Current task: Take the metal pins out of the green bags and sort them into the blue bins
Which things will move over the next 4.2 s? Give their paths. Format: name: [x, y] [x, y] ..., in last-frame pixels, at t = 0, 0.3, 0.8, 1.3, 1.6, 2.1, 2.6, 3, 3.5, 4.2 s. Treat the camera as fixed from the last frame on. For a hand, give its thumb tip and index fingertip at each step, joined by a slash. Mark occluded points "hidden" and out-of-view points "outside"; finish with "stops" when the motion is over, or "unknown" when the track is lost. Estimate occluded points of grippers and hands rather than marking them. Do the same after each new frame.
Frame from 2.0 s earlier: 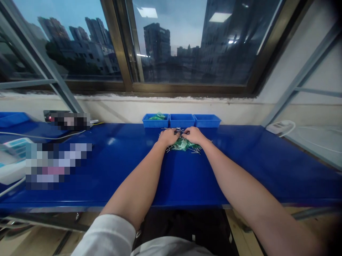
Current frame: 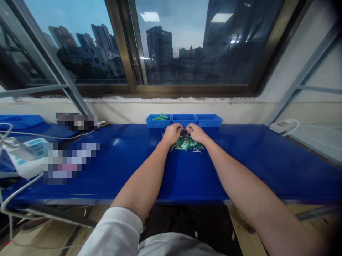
thin white-tipped pin: hidden hidden hidden hidden hidden [194, 127] [186, 128] [186, 127] hidden hidden
right hand: [187, 128]/[186, 131] [187, 126]/[187, 127] [199, 127]/[201, 118] [195, 133]/[192, 130] [193, 136]/[191, 135] [191, 127]/[192, 133] [186, 125]/[189, 134] [189, 125]/[188, 127] [197, 126]/[200, 118] [189, 129]/[189, 125]

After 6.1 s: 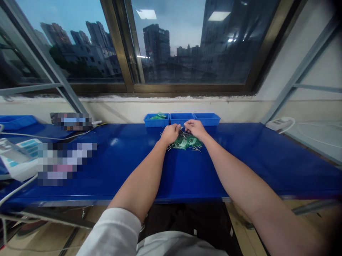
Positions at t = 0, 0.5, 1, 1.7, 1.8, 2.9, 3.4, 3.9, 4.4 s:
thin white-tipped pin: hidden hidden hidden hidden hidden [184, 128] [195, 122] hidden hidden
left hand: [180, 126]/[179, 131] [179, 126]/[179, 127] [176, 129]/[176, 126] [178, 130]/[177, 127] [178, 130]/[177, 127] [181, 128]/[182, 131] [179, 126]/[178, 125] [174, 129]/[177, 127] [175, 130]/[177, 128]
right hand: [184, 124]/[185, 127] [191, 122]/[190, 122] [198, 124]/[200, 116] [199, 133]/[202, 132] [199, 134]/[202, 133] [183, 126]/[186, 127] [194, 124]/[192, 121] [198, 128]/[197, 115] [206, 132]/[210, 132]

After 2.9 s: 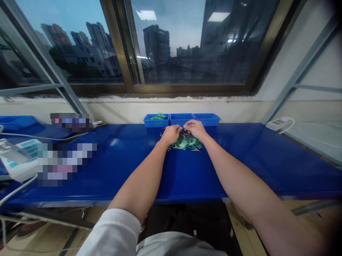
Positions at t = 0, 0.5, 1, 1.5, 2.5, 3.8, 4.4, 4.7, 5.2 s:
thin white-tipped pin: [184, 128] [195, 122] hidden hidden hidden hidden hidden hidden hidden
thin white-tipped pin: hidden hidden hidden hidden [184, 128] [191, 117] hidden hidden hidden
left hand: [181, 128]/[182, 132] [179, 127]/[179, 126] [174, 129]/[177, 127] [175, 130]/[177, 128] [183, 130]/[183, 129] [176, 127]/[175, 120] [179, 130]/[176, 125] [181, 133]/[176, 129] [182, 133]/[177, 130]
right hand: [183, 126]/[186, 127] [194, 124]/[192, 121] [198, 129]/[197, 115] [206, 133]/[210, 132] [184, 129]/[186, 129] [193, 127]/[192, 117] [193, 127]/[191, 122] [190, 133]/[189, 131] [190, 130]/[189, 131]

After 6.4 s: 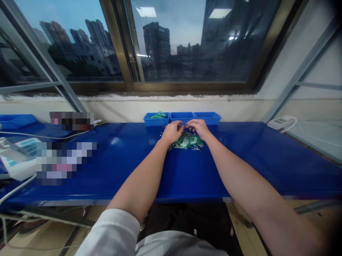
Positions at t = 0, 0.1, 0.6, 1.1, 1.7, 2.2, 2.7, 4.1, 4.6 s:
thin white-tipped pin: hidden hidden hidden hidden [188, 127] [185, 127] [197, 120] hidden hidden
left hand: [183, 127]/[183, 124] [180, 126]/[180, 120] [177, 127]/[178, 123] [177, 128]/[178, 124] [181, 128]/[181, 124] [181, 127]/[182, 129] [178, 129]/[178, 126] [178, 131]/[178, 129] [179, 131]/[179, 131]
right hand: [188, 124]/[186, 125] [190, 124]/[187, 121] [190, 128]/[189, 118] [189, 130]/[190, 130] [186, 127]/[185, 128] [185, 127]/[185, 126] [196, 123]/[194, 120] [191, 134]/[190, 134] [186, 134]/[185, 133]

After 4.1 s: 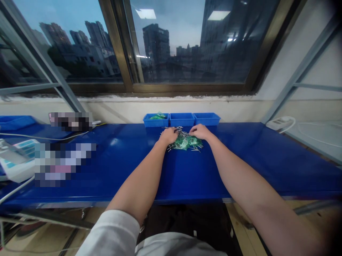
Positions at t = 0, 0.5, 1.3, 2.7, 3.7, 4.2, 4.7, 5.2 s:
thin white-tipped pin: hidden hidden [184, 131] [185, 125] hidden hidden hidden hidden
left hand: [177, 132]/[178, 130] [178, 132]/[179, 132] [178, 132]/[178, 131] [182, 127]/[184, 127] [178, 128]/[178, 123] [178, 130]/[178, 125] stops
right hand: [190, 134]/[189, 134] [186, 134]/[185, 134] [186, 135]/[184, 133] [184, 125]/[187, 123] unknown

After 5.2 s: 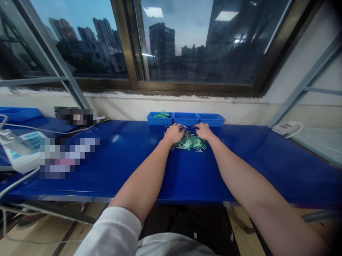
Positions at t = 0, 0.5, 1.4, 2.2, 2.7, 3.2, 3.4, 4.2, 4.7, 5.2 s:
thin white-tipped pin: hidden [184, 127] [176, 114] hidden hidden hidden hidden hidden hidden hidden
thin white-tipped pin: hidden hidden hidden hidden [193, 132] [196, 124] [191, 127] [188, 125] hidden hidden
left hand: [183, 131]/[183, 127] [184, 130]/[184, 127] [178, 115]/[177, 116] [178, 128]/[177, 126] [186, 133]/[180, 126] [186, 131]/[183, 126] [191, 131]/[189, 131] [187, 127]/[185, 129] [180, 127]/[179, 125] [176, 129]/[177, 127]
right hand: [197, 130]/[193, 127] [196, 130]/[194, 130] [191, 127]/[193, 131] [198, 136]/[200, 137] [193, 135]/[194, 135] [195, 124]/[194, 125] [192, 122]/[194, 124] [191, 126]/[189, 122] [203, 125]/[207, 115] [204, 124]/[203, 120]

